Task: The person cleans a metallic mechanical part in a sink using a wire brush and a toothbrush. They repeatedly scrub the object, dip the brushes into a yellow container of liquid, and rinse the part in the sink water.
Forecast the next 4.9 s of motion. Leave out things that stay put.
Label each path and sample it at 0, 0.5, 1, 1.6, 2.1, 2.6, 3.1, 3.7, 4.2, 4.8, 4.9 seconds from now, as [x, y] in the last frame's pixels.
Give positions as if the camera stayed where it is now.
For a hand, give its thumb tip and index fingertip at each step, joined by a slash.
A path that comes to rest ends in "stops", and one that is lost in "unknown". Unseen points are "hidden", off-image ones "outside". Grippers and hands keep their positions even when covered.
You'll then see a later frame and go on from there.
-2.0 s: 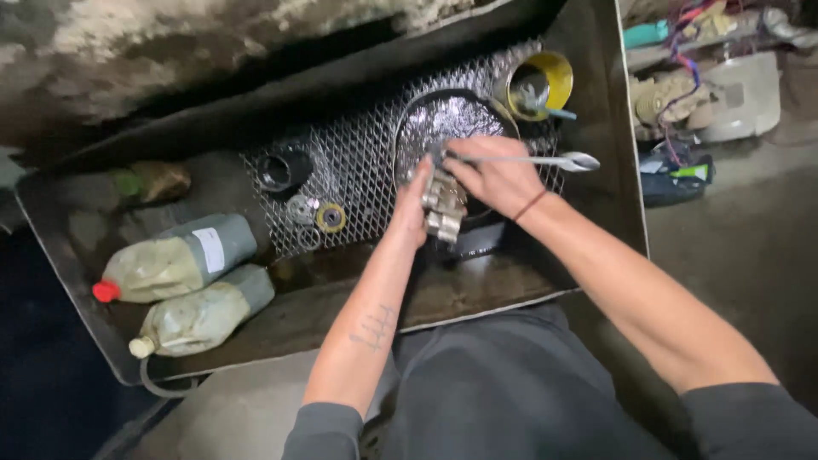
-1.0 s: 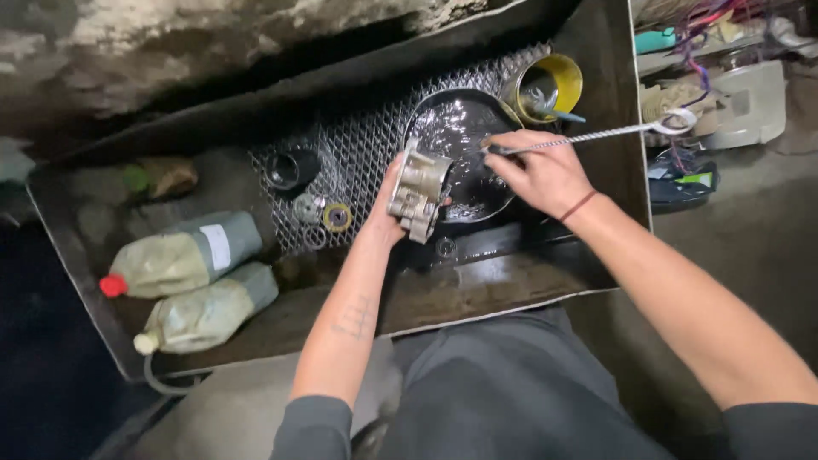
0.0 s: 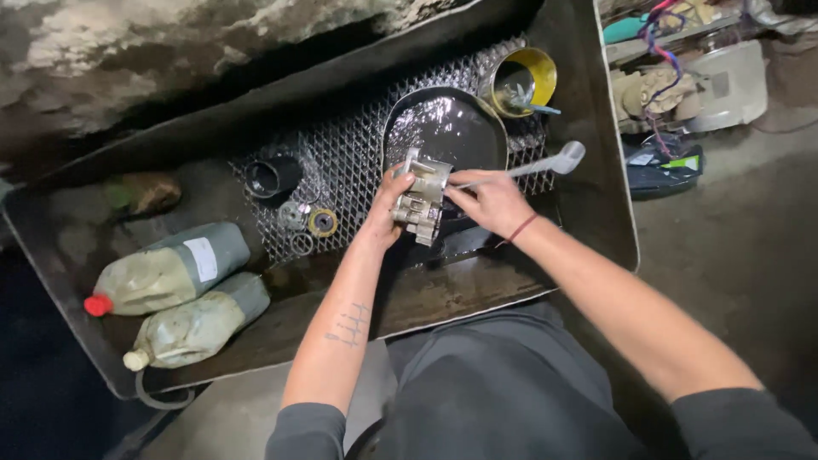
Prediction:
silver metal housing: [422, 198] [410, 202] [403, 187] [437, 193] [430, 188] [422, 185] [416, 191] [425, 185] [436, 186] [435, 180] [437, 178]
wire brush with loop handle: [511, 172] [521, 100] [501, 64] [501, 132] [512, 134] [488, 208] [496, 90] [494, 103] stops
blue-handled paintbrush: [533, 106] [533, 106] [533, 106] [533, 106] [533, 106] [533, 106] [529, 97] [524, 88] [476, 163] [480, 160] [470, 181]
left hand: [412, 175]/[409, 167] [385, 187]/[401, 190] [368, 167]/[396, 170] [417, 159]/[417, 165] [412, 158]/[408, 158] [393, 157]/[408, 171] [393, 170]/[416, 172] [398, 163]/[406, 174] [407, 158]/[413, 172] [408, 154]/[413, 167] [410, 152]/[416, 165]
right hand: [450, 186]/[446, 181] [517, 89]/[517, 70] [500, 79]/[520, 80] [453, 164]/[456, 169] [468, 160]/[468, 172] [450, 189]/[444, 180] [526, 97]/[540, 69] [520, 98]/[529, 96] [485, 159]/[481, 161] [485, 155]/[487, 161] [470, 177]/[474, 181]

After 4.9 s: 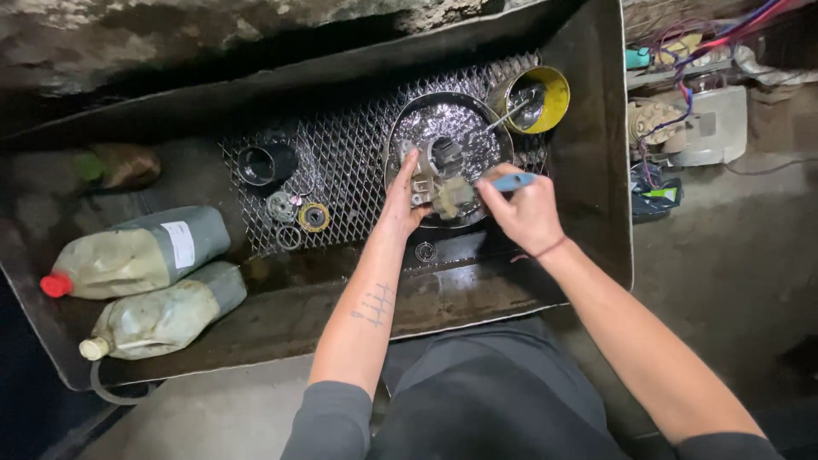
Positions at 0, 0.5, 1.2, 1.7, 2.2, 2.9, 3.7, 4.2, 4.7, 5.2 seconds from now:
silver metal housing: [440, 180] [434, 180] [439, 199] [449, 194] [465, 207] [472, 196] [431, 215] [440, 205] [446, 213] [449, 208]
blue-handled paintbrush: [488, 188] [481, 192] [478, 165] [523, 132] [493, 156] [469, 165] [533, 156] [530, 85] [479, 192] [486, 177]
left hand: [417, 151]/[418, 165] [412, 154]/[420, 168] [431, 166]/[462, 173] [432, 169]/[453, 189] [425, 197]/[465, 208] [503, 234]/[440, 164] [432, 214]/[413, 199] [420, 203]/[427, 182] [440, 202]/[436, 188] [442, 196]/[434, 181]
right hand: [479, 183]/[482, 187] [474, 192]/[473, 189] [474, 169]/[464, 161] [510, 134]/[506, 129] [507, 153]/[492, 149] [500, 168]/[484, 170] [550, 176]/[535, 166] [522, 96]/[542, 90] [488, 198]/[476, 192] [486, 184]/[476, 181]

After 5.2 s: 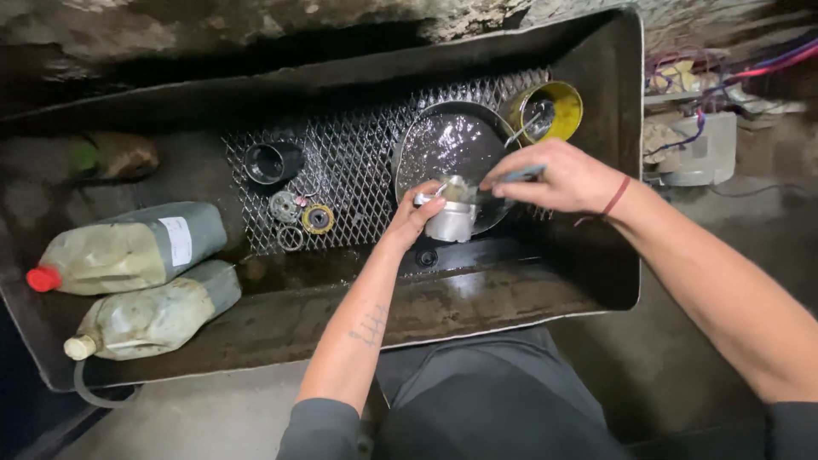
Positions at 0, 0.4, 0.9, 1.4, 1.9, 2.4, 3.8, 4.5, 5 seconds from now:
silver metal housing: [450, 215] [454, 210] [454, 198] [453, 203] [441, 185] [446, 188] [445, 191] [454, 171] [458, 178]
blue-handled paintbrush: [496, 183] [486, 186] [495, 167] [578, 127] [571, 126] [464, 203] [510, 170] [582, 111] [478, 162]
left hand: [444, 202]/[436, 187] [455, 195]/[446, 181] [455, 186]/[446, 173] [437, 193]/[450, 182] [397, 168]/[411, 178] [407, 168]/[433, 188] [403, 162]/[424, 185] [408, 161]/[438, 177] [419, 156]/[443, 175]
right hand: [493, 190]/[483, 187] [481, 198]/[478, 190] [487, 172]/[485, 166] [575, 121]/[577, 120] [568, 115]/[569, 127] [467, 217]/[462, 213] [529, 168]/[519, 161] [574, 103]/[582, 105] [466, 164]/[464, 162]

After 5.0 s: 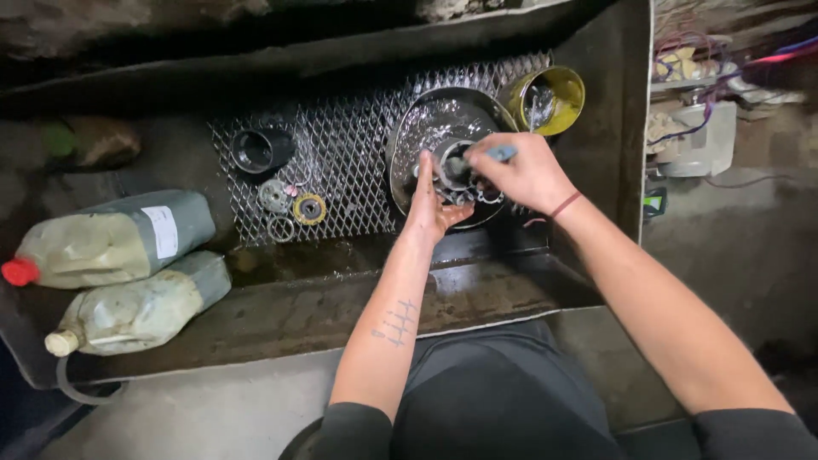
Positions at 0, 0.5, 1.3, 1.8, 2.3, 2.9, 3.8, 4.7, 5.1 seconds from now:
silver metal housing: [460, 174] [464, 178] [453, 177] [443, 171] [445, 169] [438, 164] [436, 165] [433, 184] [436, 181]
blue-handled paintbrush: [483, 158] [501, 153] [485, 178] [494, 190] [492, 160] [478, 168] [563, 89] [473, 180] [474, 192]
left hand: [420, 151]/[443, 170] [426, 148]/[443, 170] [424, 149]/[433, 174] [397, 155]/[438, 181] [423, 150]/[431, 179] [421, 147]/[414, 178] [407, 144]/[421, 172] [424, 148]/[415, 181] [445, 139]/[415, 173]
right hand: [471, 160]/[468, 158] [505, 145]/[495, 147] [483, 181]/[481, 177] [492, 197]/[486, 189] [490, 167]/[485, 156] [476, 177]/[473, 169] [569, 78]/[572, 79] [473, 185]/[465, 176] [482, 201]/[476, 194]

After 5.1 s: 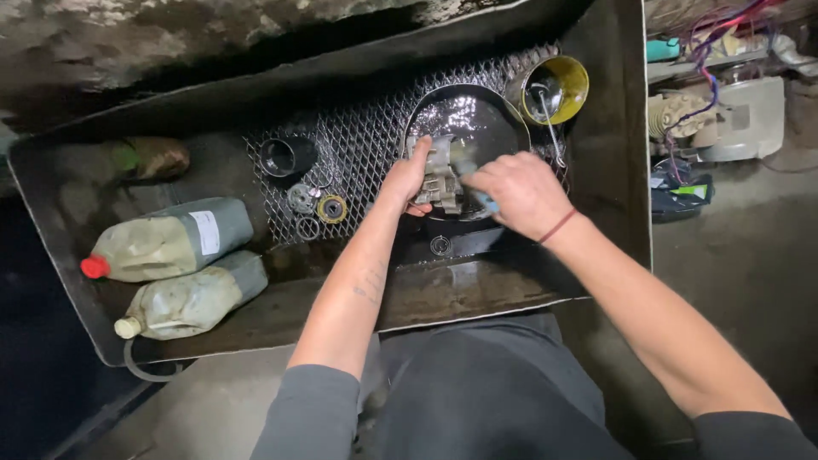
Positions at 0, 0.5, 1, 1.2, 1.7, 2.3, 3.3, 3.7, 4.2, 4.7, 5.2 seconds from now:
silver metal housing: [438, 178] [445, 164] [456, 176] [460, 187] [456, 189] [454, 177] [449, 161] [435, 173] [415, 166] [423, 173] [424, 178]
blue-handled paintbrush: [474, 185] [557, 101] [559, 90] [526, 141] [499, 160] [492, 150] [512, 149] [558, 97] [547, 83] [491, 151] [468, 183]
left hand: [440, 136]/[420, 172] [461, 179]/[417, 149] [463, 201]/[437, 148] [456, 205]/[440, 160] [454, 214]/[439, 162] [462, 197]/[438, 155] [457, 175]/[423, 138] [412, 175]/[404, 160] [373, 168]/[407, 161] [400, 168]/[396, 189] [407, 167]/[406, 188]
right hand: [483, 194]/[477, 188] [550, 101]/[556, 92] [546, 89]/[554, 91] [512, 142]/[506, 135] [487, 157]/[491, 161] [488, 148]/[488, 145] [503, 150]/[498, 142] [553, 92]/[553, 91] [539, 90]/[558, 91] [482, 151]/[478, 143] [472, 194]/[469, 197]

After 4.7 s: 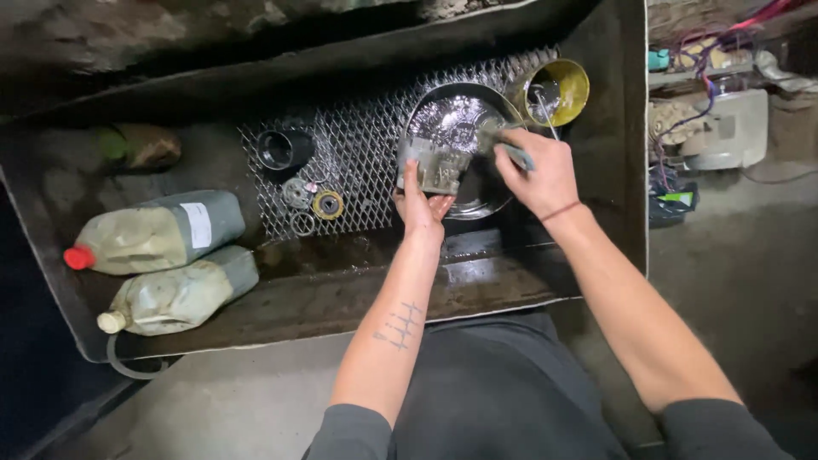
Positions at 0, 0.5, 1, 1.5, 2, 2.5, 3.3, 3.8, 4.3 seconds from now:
silver metal housing: [432, 166] [433, 171] [434, 169] [443, 183] [440, 178] [440, 177] [429, 168] [425, 171] [440, 177]
blue-handled paintbrush: [506, 147] [479, 179] [466, 192] [483, 178] [478, 169] [504, 165] [487, 195] [497, 182] [556, 96]
left hand: [410, 160]/[403, 181] [418, 159]/[413, 181] [417, 155]/[411, 181] [428, 165]/[424, 188] [420, 160]/[422, 187] [414, 159]/[420, 188] [396, 156]/[421, 172] [392, 152]/[416, 166] [401, 168]/[410, 159]
right hand: [497, 147]/[493, 138] [483, 190]/[479, 193] [468, 211]/[472, 210] [481, 173]/[482, 167] [476, 172]/[480, 169] [497, 170]/[501, 171] [483, 209]/[493, 211] [489, 181]/[490, 176] [560, 119]/[564, 100]

